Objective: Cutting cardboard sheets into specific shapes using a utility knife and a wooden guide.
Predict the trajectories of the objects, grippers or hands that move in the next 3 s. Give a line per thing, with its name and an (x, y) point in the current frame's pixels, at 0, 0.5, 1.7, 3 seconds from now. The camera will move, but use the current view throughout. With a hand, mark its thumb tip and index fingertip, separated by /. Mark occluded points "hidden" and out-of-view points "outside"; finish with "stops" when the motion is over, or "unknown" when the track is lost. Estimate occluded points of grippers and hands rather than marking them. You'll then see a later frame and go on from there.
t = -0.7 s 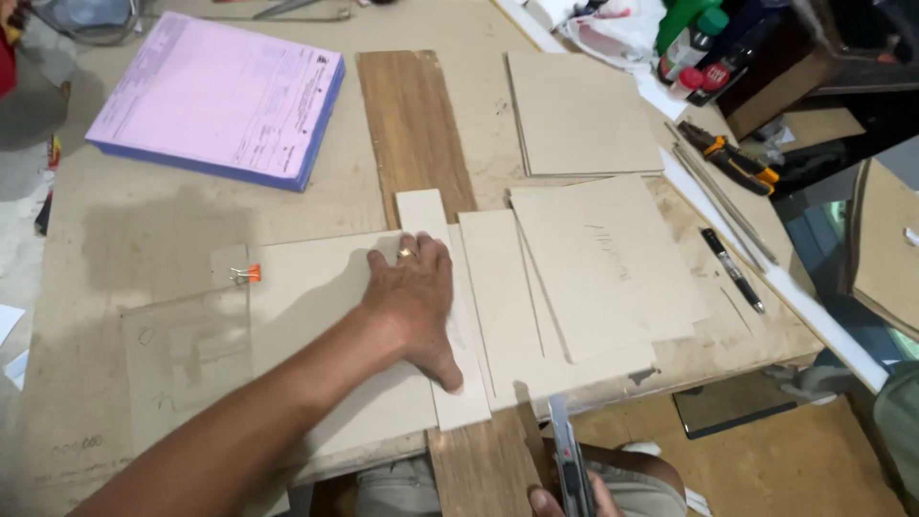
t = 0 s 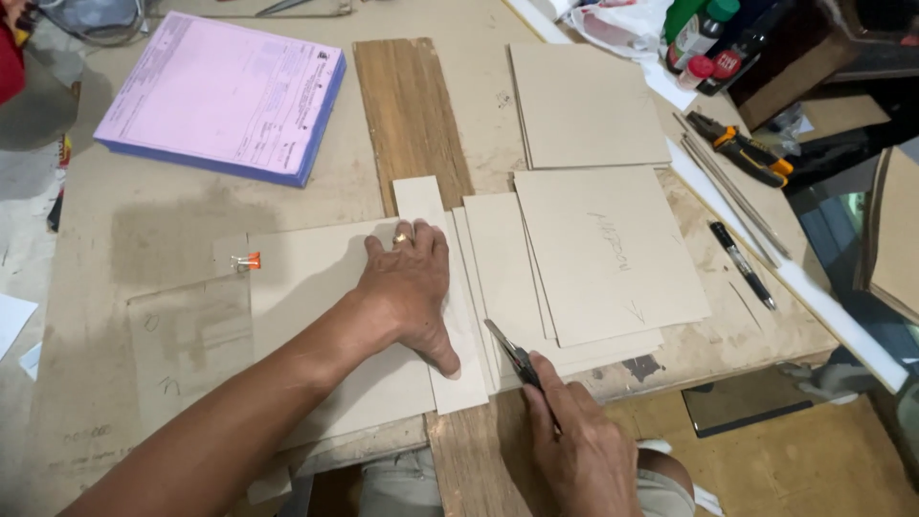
utility knife: (520, 362) (518, 304) (461, 281) (569, 443)
right hand: (526, 398)/(537, 354) (518, 337)/(521, 293) (470, 315)/(472, 264) (575, 477)/(581, 433)

